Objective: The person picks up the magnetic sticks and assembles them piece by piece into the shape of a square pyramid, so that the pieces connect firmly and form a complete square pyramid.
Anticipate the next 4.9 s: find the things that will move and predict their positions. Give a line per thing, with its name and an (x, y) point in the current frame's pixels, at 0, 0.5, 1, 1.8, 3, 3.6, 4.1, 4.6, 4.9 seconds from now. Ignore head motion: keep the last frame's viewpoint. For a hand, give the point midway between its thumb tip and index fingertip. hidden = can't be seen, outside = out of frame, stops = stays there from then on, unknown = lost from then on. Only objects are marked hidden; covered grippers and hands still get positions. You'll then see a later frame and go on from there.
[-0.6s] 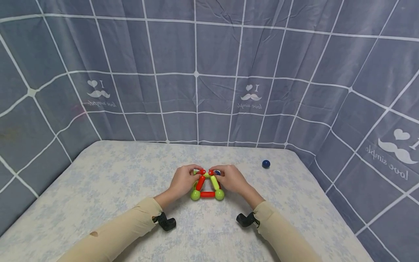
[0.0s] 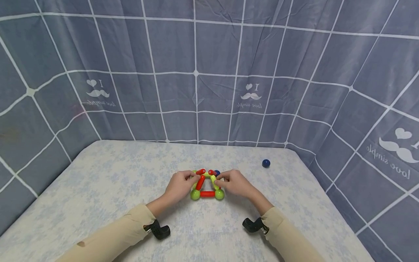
left hand: (197, 179) (198, 183) (197, 172) (199, 173) (191, 173) stops
right hand: (212, 183) (211, 184) (213, 175) (214, 174) (250, 157) (264, 157) (264, 161) stops

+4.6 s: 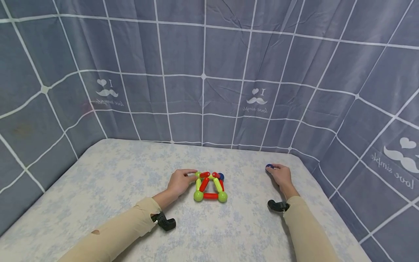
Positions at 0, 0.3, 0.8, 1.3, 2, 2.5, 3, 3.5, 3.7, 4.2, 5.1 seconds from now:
dark blue magnetic ball: (269, 167) (269, 167) (264, 168) (255, 167) (240, 164) (228, 168) (218, 170) (213, 172) stops
right hand: (268, 167) (268, 166) (263, 167) (253, 165) (236, 164) (224, 168) (214, 170) (209, 172) (208, 173) (209, 172) (215, 190)

